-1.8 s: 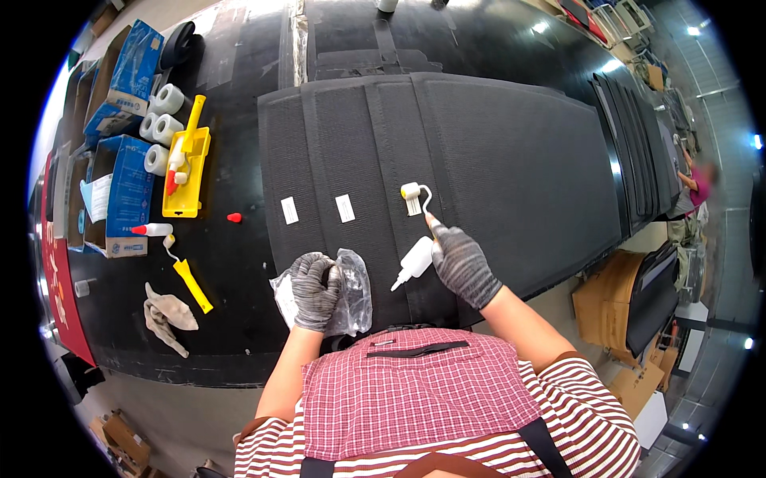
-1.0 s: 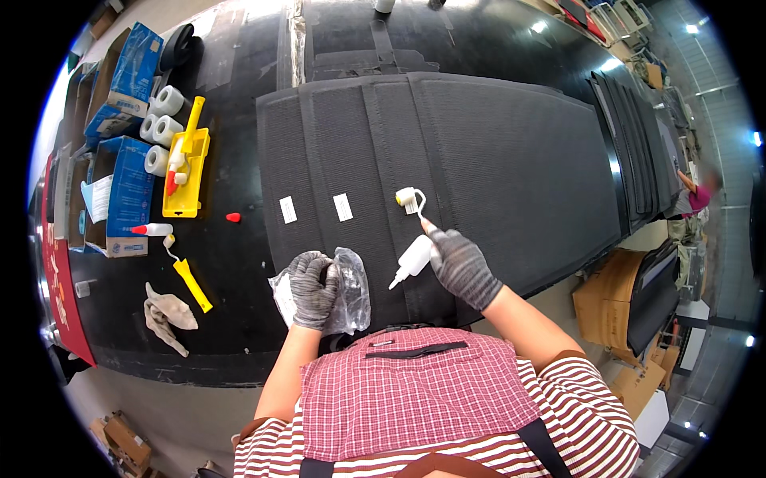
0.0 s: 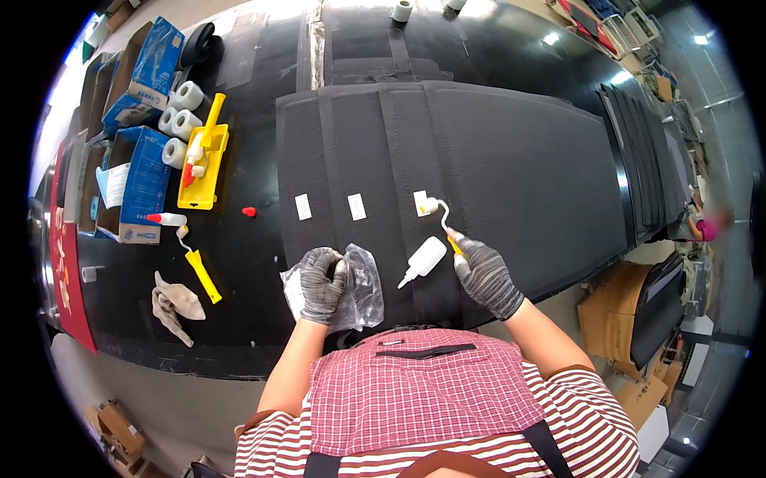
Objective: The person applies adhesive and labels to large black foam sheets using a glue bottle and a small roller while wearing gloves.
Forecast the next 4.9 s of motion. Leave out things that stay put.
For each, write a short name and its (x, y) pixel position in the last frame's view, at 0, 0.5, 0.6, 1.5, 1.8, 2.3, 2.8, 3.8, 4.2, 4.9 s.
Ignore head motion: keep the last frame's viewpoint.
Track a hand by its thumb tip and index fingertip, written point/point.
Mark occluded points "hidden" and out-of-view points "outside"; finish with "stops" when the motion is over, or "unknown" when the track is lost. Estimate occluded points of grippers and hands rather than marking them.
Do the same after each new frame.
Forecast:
small roller with yellow handle: (449, 233) (377, 203) stops
white glue bottle: (425, 258) (425, 258) (425, 258) (438, 269) (503, 243) (517, 205) (504, 194) (504, 206) (505, 216) (503, 194)
clear plastic bag of labels: (345, 290) (349, 292) (339, 292) (362, 277) (388, 285) stops
left hand: (342, 264)/(338, 259) (311, 270)/(305, 255) (296, 282)/(283, 269) (324, 285)/(321, 285) (339, 285)/(335, 278) (310, 273)/(305, 263) stops
right hand: (452, 252)/(448, 224) (377, 263)/(372, 253) (374, 282)/(369, 279) (442, 272)/(443, 250) (496, 244)/(495, 230) (511, 203)/(503, 203) (493, 193)/(500, 188) (491, 208)/(500, 202) (493, 218)/(500, 210) (489, 195)/(497, 189)

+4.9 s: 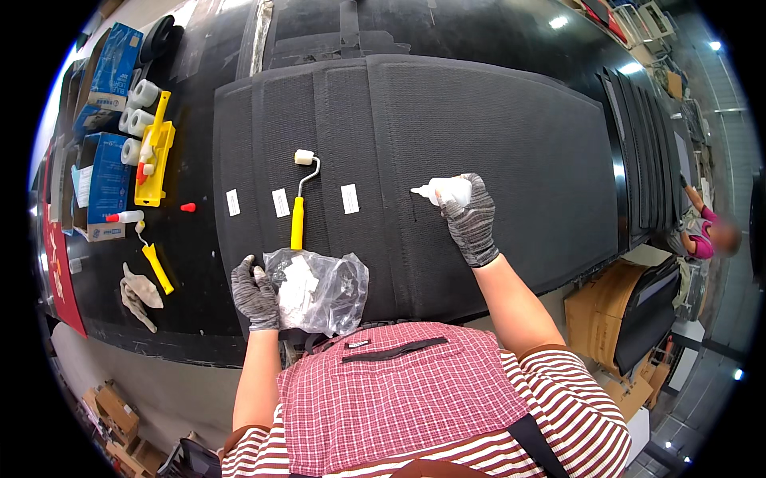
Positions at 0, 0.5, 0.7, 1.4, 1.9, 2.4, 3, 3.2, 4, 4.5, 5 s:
white glue bottle: (446, 191) (457, 188) (455, 194) (457, 216) (457, 214) (448, 200) (451, 210) (446, 192) (449, 190) (454, 198) (441, 249)
right hand: (438, 189)/(452, 181) (447, 185)/(462, 177) (446, 191)/(461, 182) (449, 214)/(464, 203) (448, 211)/(462, 201) (439, 199)/(454, 187) (442, 207)/(456, 191) (437, 195)/(452, 181) (441, 191)/(456, 178) (453, 193)/(460, 189) (448, 240)/(457, 226)

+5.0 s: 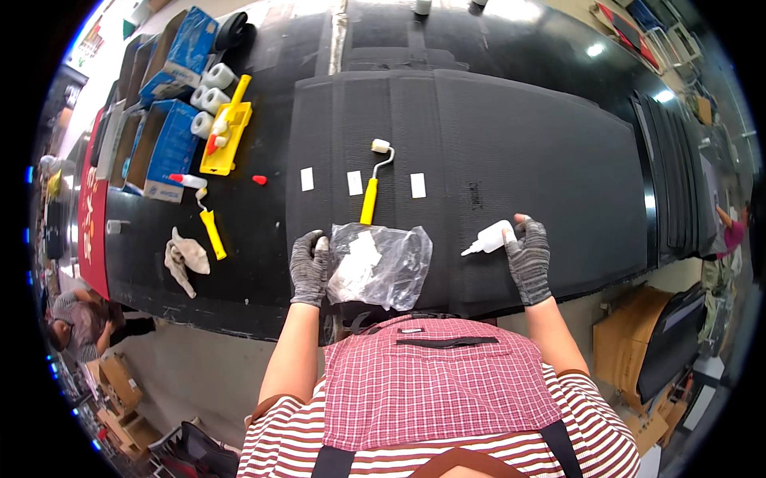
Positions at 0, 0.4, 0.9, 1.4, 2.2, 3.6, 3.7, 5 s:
small white label: hidden hidden hidden hidden (423, 268) (476, 202) stops
left hand: (325, 241)/(319, 234) (341, 251)/(338, 248) (349, 246)/(344, 241) (343, 250)/(338, 244) (412, 279)/(414, 251) (455, 231)/(462, 220) (455, 230)/(462, 220) (456, 227)/(466, 211)
right hand: (499, 230)/(507, 219) (393, 261)/(389, 258) (388, 248)/(394, 233) (391, 253)/(396, 251) (432, 256)/(426, 262) (478, 200)/(480, 197) stops

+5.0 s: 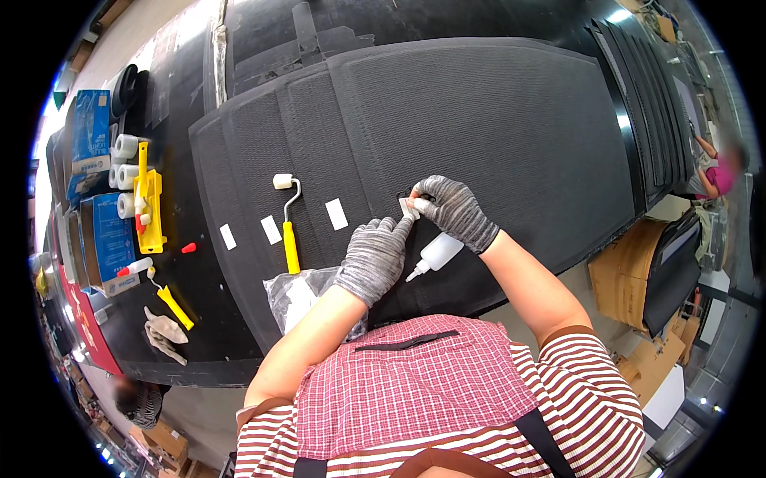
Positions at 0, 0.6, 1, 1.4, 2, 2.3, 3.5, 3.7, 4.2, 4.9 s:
small roller with yellow handle: (287, 223) (290, 221) (299, 204) (427, 226) (443, 248) (431, 200) (424, 191) (434, 232) (418, 194) (432, 212)
left hand: (397, 241)/(406, 219) (314, 232)/(300, 224) (316, 237)/(301, 235) (387, 292)/(384, 266) (254, 271)/(252, 262) (255, 271)/(253, 263) (253, 270)/(250, 262) (255, 269)/(249, 261) (248, 267)/(245, 259) (254, 269)/(252, 260)
right hand: (413, 202)/(415, 196) (439, 184)/(445, 175) (393, 256)/(393, 239) (423, 259)/(415, 242) (450, 267)/(451, 242) (439, 219)/(438, 191) (432, 209)/(433, 181) (435, 255)/(430, 226) (422, 212)/(423, 185) (438, 228)/(436, 199)

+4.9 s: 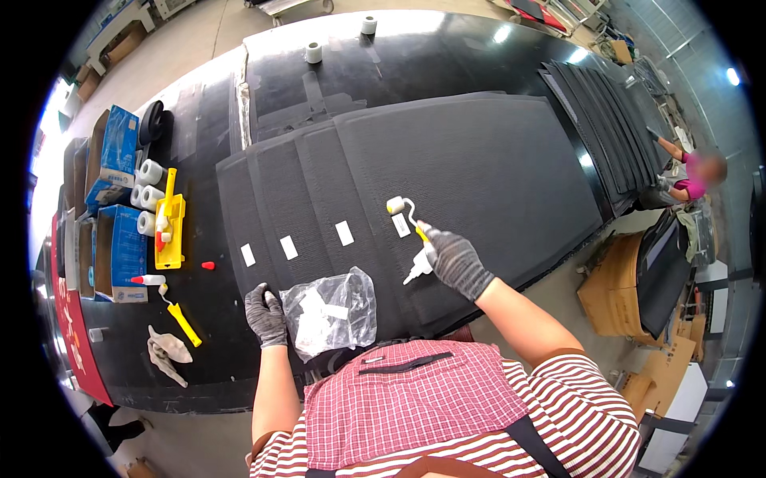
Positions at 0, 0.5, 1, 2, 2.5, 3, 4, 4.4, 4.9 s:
small roller with yellow handle: (418, 228) (424, 246) (430, 251) (441, 241) (489, 300) (562, 338) (636, 294) (647, 259) (651, 223)
white glue bottle: (421, 263) (421, 263) (421, 263) (427, 253) (467, 303) (546, 333) (631, 284) (641, 251) (645, 218)
clear plastic bag of labels: (329, 313) (329, 313) (329, 313) (324, 308) (337, 301) (465, 292) (570, 182) (563, 177) (559, 170)
left hand: (265, 294)/(263, 286) (262, 292)/(259, 285) (252, 285)/(250, 279) (352, 327)/(333, 304) (341, 324)/(333, 314) (449, 313)/(449, 300) (559, 194)/(555, 186) (559, 185)/(553, 180) (560, 181)/(550, 176)
right hand: (424, 245)/(420, 222) (428, 264)/(426, 252) (423, 277)/(422, 264) (441, 261)/(435, 240) (474, 316)/(470, 293) (554, 343)/(548, 324) (634, 290)/(629, 283) (645, 256)/(640, 250) (649, 223)/(644, 217)

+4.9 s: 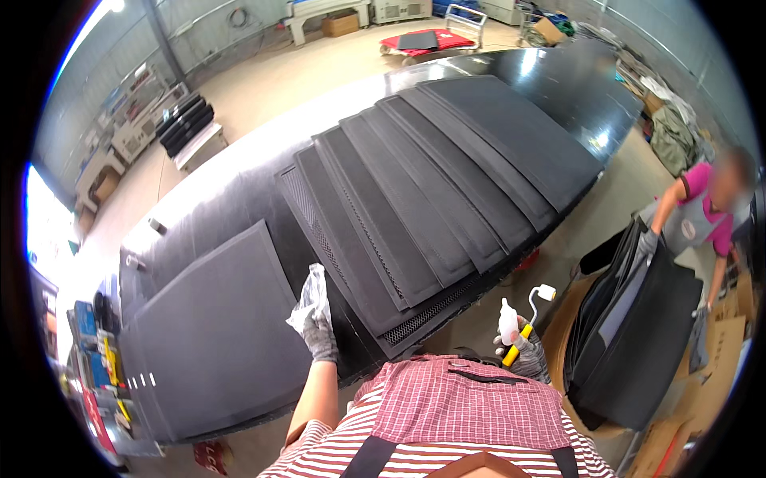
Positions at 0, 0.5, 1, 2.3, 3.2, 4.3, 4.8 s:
small roller with yellow handle: (529, 326) (512, 279) (481, 243) (416, 250) (350, 279) (329, 278) (414, 286)
white glue bottle: (509, 323) (492, 284) (462, 257) (400, 264) (326, 300) hidden hidden
clear plastic bag of labels: (310, 301) (316, 296) (319, 304) (315, 282) (293, 276) (299, 296) (371, 303)
left hand: (316, 314)/(309, 310) (335, 314)/(325, 303) (374, 308)/(351, 307) (329, 308)/(321, 294) (323, 297)/(322, 297) (303, 325)/(302, 331) (358, 330)/(357, 328)
right hand: (512, 335)/(511, 318) (499, 290)/(494, 277) (474, 257)/(462, 248) (405, 265)/(400, 256) (341, 290)/(338, 288) (325, 288)/(329, 288) (419, 302)/(421, 302)

